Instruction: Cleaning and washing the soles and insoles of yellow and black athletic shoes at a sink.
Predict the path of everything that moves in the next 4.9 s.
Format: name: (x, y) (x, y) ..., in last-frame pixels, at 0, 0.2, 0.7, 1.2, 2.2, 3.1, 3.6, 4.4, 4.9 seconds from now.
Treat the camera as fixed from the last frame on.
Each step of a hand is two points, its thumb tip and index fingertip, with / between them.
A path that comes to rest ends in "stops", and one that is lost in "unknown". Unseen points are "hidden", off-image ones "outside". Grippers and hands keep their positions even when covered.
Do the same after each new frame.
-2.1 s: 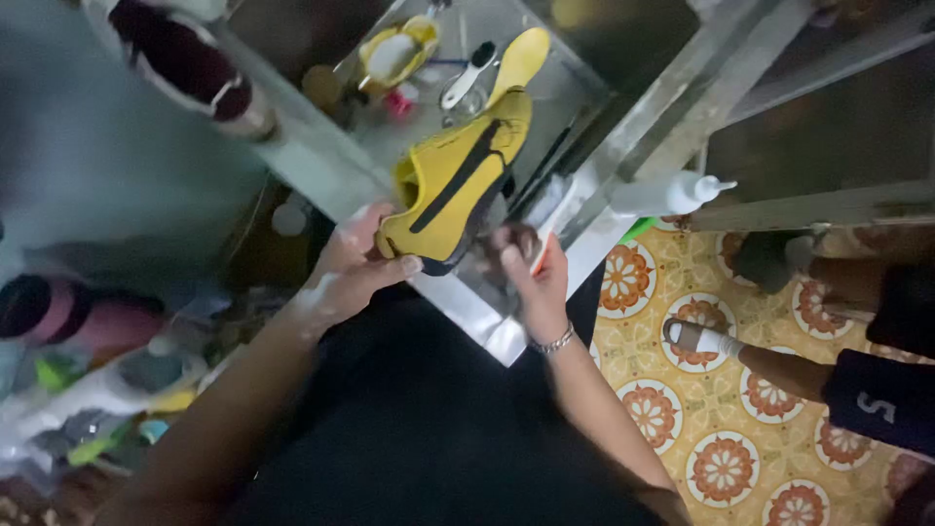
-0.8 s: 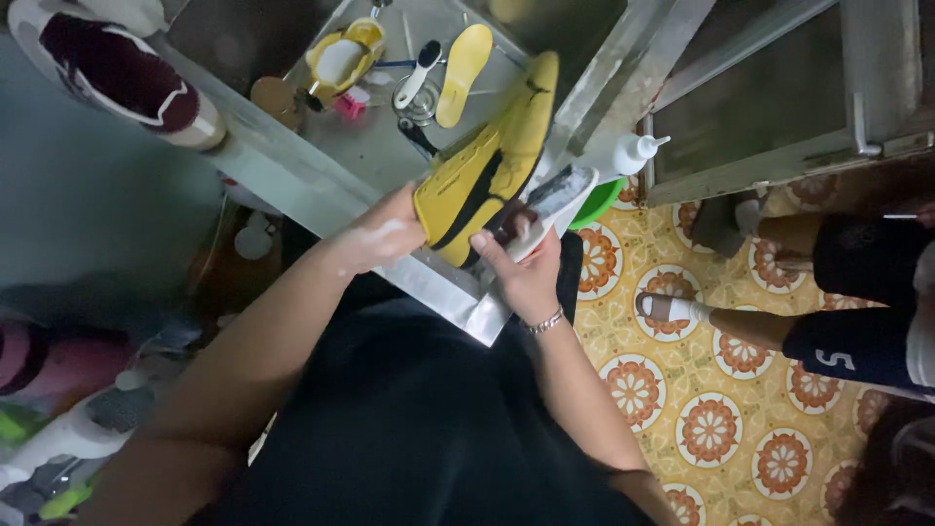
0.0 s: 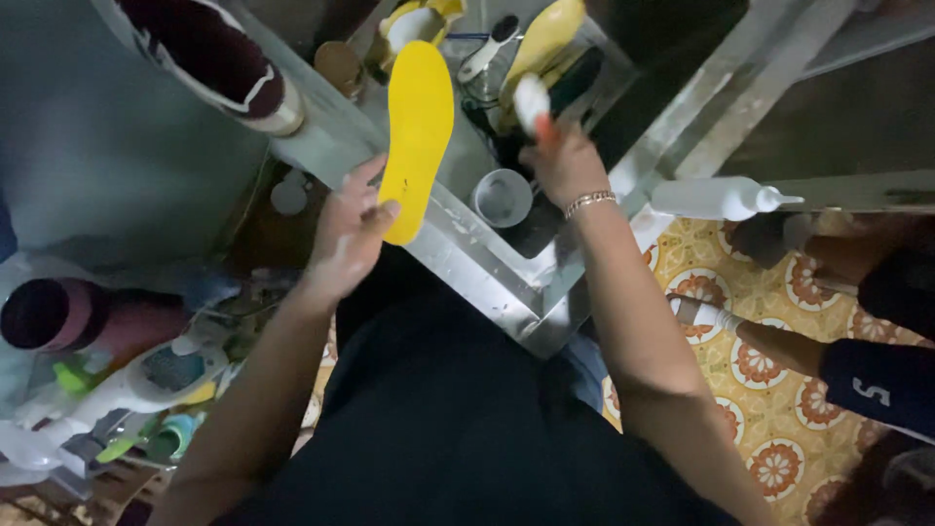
yellow insole: (416, 139) (410, 158) (408, 158) (468, 183) (531, 216) (542, 240) stops
white brush with orange handle: (539, 117) (506, 211) (503, 205) (521, 232) (512, 286) (560, 238) (617, 207) (582, 230) (544, 269)
left hand: (393, 207)/(384, 165) (398, 232)/(397, 179) (413, 249)/(399, 181) (479, 272)/(470, 200) (493, 299)/(510, 236) (527, 285)/(534, 270) (524, 288)/(531, 270) (526, 291)/(531, 285) (526, 292)/(528, 288)
right hand: (530, 146)/(565, 121) (506, 211)/(524, 190) (522, 208)/(511, 198) (513, 238)/(529, 234) (509, 296)/(527, 278) (558, 256)/(567, 240) (605, 206)/(619, 205) (576, 234)/(585, 231) (539, 277)/(554, 263)

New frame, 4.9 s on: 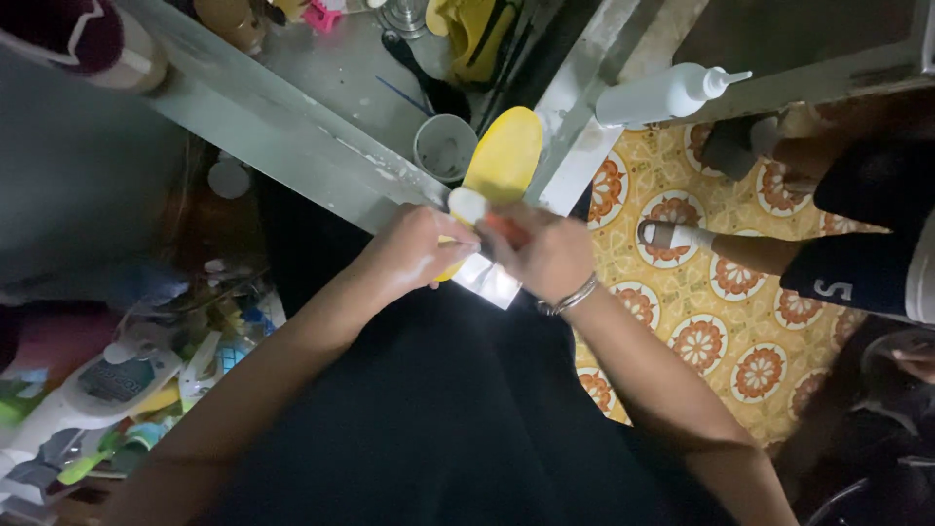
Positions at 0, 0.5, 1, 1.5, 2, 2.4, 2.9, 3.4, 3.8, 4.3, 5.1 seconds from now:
yellow and black athletic shoe: (475, 35) (475, 35) (475, 35) (475, 35) (475, 35) (475, 35) (494, 19) outside (310, 139) (318, 167) (441, 145)
yellow insole: (492, 183) (491, 179) (484, 183) (485, 184) (488, 175) outside outside stops
white brush with orange handle: (489, 219) (484, 223) (499, 191) (545, 161) (537, 159) (532, 148) (532, 140) (523, 119) (476, 132) (436, 144) (509, 151)
left hand: (474, 248)/(478, 243) (474, 243)/(462, 182) (473, 244)/(460, 186) (472, 244)/(455, 189) (473, 224)/(461, 179) (448, 29)/(431, 6) (494, 71)/(466, 44) (416, 51)/(397, 56) (321, 257)/(324, 231) (302, 241)/(291, 237) (415, 153)/(443, 137)
right hand: (485, 229)/(499, 211) (480, 235)/(496, 221) (501, 201)/(513, 189) (534, 162)/(552, 161) (539, 163)/(547, 156) (527, 156)/(546, 137) (522, 152)/(545, 125) (519, 137)/(534, 103) (443, 158)/(438, 154) (442, 151)/(439, 132) (506, 165)/(512, 136)

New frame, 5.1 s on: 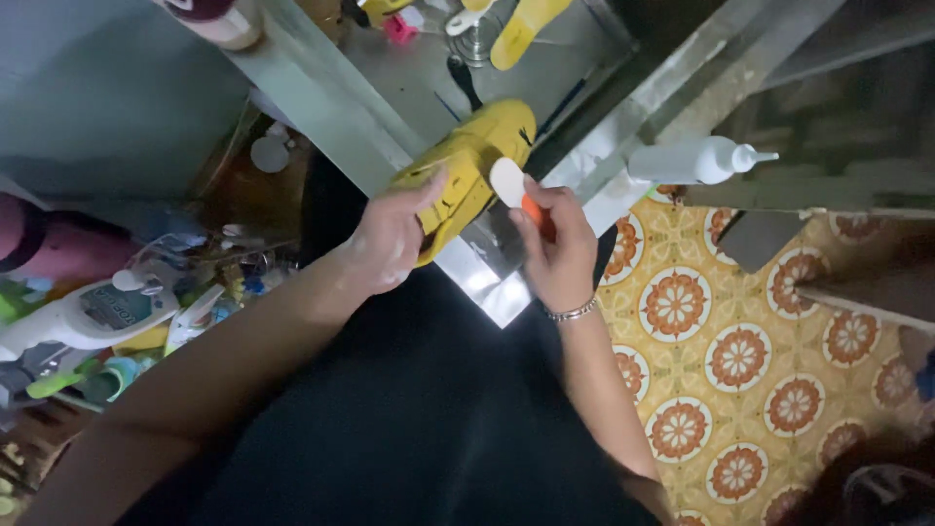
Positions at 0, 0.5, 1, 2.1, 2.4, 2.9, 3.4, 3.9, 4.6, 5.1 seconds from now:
yellow and black athletic shoe: (462, 175) (475, 179) (466, 182) (460, 180) (460, 180) (446, 181) (407, 153) (430, 157) (438, 214) (445, 218)
white brush with orange handle: (522, 199) (465, 250) (515, 200) (488, 212) (491, 216) (512, 196) (545, 166) (557, 181) (576, 203) (514, 223)
left hand: (436, 175)/(467, 170) (394, 130)/(488, 153) (375, 125)/(489, 144) (341, 118)/(462, 132) (341, 113)/(471, 145) (336, 117)/(469, 144) (286, 121)/(406, 125) (384, 150)/(442, 140) (496, 288)/(505, 208) (494, 299)/(512, 228)
right hand: (515, 210)/(528, 187) (457, 259)/(471, 236) (501, 214)/(518, 197) (488, 223)/(493, 219) (502, 221)/(503, 207) (502, 203)/(517, 190) (536, 169)/(551, 159) (458, 161)/(457, 135) (567, 214)/(585, 197) (509, 234)/(527, 227)

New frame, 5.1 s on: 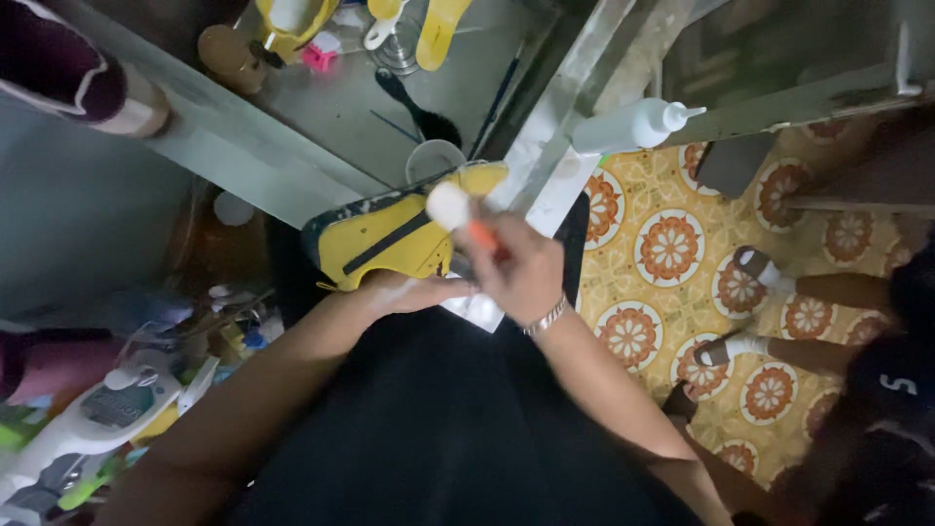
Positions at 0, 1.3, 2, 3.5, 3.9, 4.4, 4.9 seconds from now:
yellow and black athletic shoe: (402, 234) (400, 230) (403, 240) (390, 214) (395, 230) (380, 216) (404, 222)
white brush with orange handle: (467, 222) (366, 261) (381, 231) (339, 276) (365, 225) (330, 266) (384, 194)
left hand: (474, 298)/(471, 223) (486, 293)/(483, 238) (488, 295)/(480, 249) (481, 294)/(471, 229) stops
right hand: (465, 235)/(481, 222) (367, 275)/(367, 254) (381, 254)/(383, 227) (343, 295)/(343, 272) (364, 246)/(377, 224) (327, 276)/(341, 253) (372, 221)/(389, 188)

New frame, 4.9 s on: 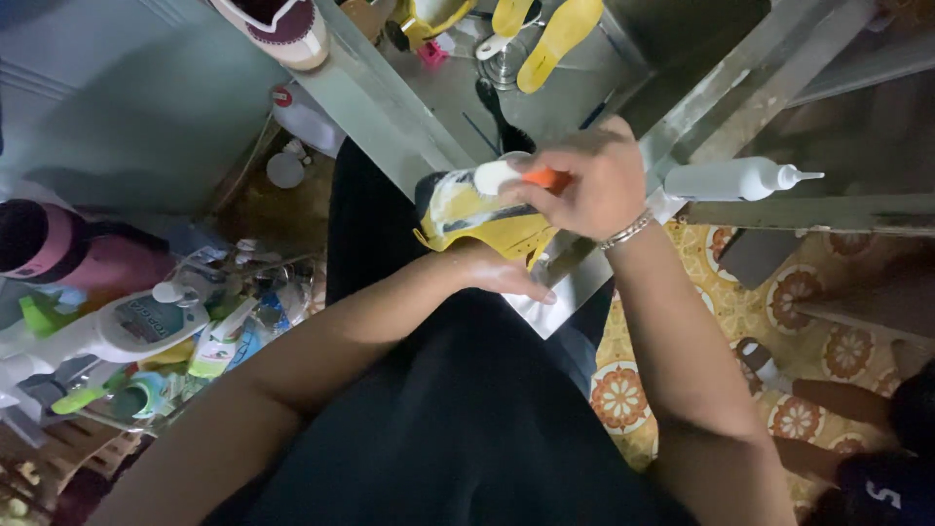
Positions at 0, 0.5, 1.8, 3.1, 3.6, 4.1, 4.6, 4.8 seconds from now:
yellow and black athletic shoe: (489, 216) (488, 211) (493, 217) (485, 206) (515, 199) (535, 170) (587, 161) (573, 155)
white brush with orange handle: (523, 178) (500, 243) (562, 229) (628, 214) (646, 226) (621, 214) (601, 214) (594, 228)
left hand: (548, 304)/(545, 244) (541, 297)/(547, 247) (549, 298)/(551, 237) (524, 276)/(529, 217) (515, 255)/(538, 211) (440, 158)/(515, 180) (475, 86)/(580, 138) (565, 274)/(565, 186)
right hand: (505, 199)/(527, 175) (492, 261)/(508, 243) (550, 234)/(570, 235) (621, 210)/(629, 219) (634, 224)/(648, 227) (616, 212)/(618, 198) (602, 220)/(573, 226) (612, 208)/(566, 201)

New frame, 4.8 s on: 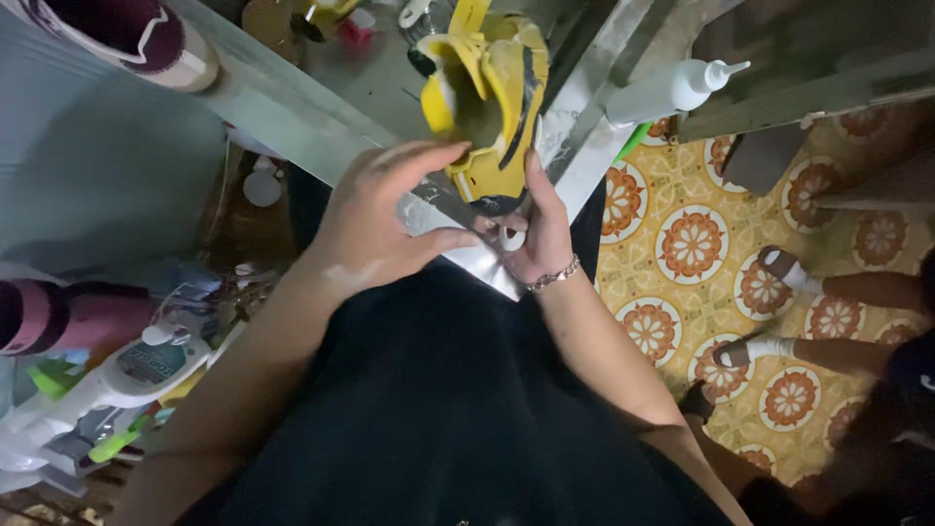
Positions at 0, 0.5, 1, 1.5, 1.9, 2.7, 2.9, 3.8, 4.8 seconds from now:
yellow and black athletic shoe: (486, 110) (369, 99) (345, 97) (377, 111) (445, 137) (444, 133) stops
white brush with orange handle: (527, 183) (501, 114) (516, 114) (535, 114) (531, 205) (544, 187) (499, 217) (505, 214) (543, 183)
left hand: (475, 238)/(460, 146) (419, 202)/(408, 151) (393, 206)/(379, 157) (419, 192)/(413, 144) (492, 227)/(495, 200) (493, 220)/(498, 188) (478, 214)/(496, 189) (488, 218)/(492, 203) (486, 219)/(485, 200)
right hand: (539, 157)/(494, 161) (509, 138)/(508, 110) (464, 153)/(468, 148) (526, 143)/(532, 123) (520, 188)/(554, 203) (512, 192)/(555, 201) (486, 205)/(530, 209) (483, 211)/(527, 210) (523, 171)/(562, 194)

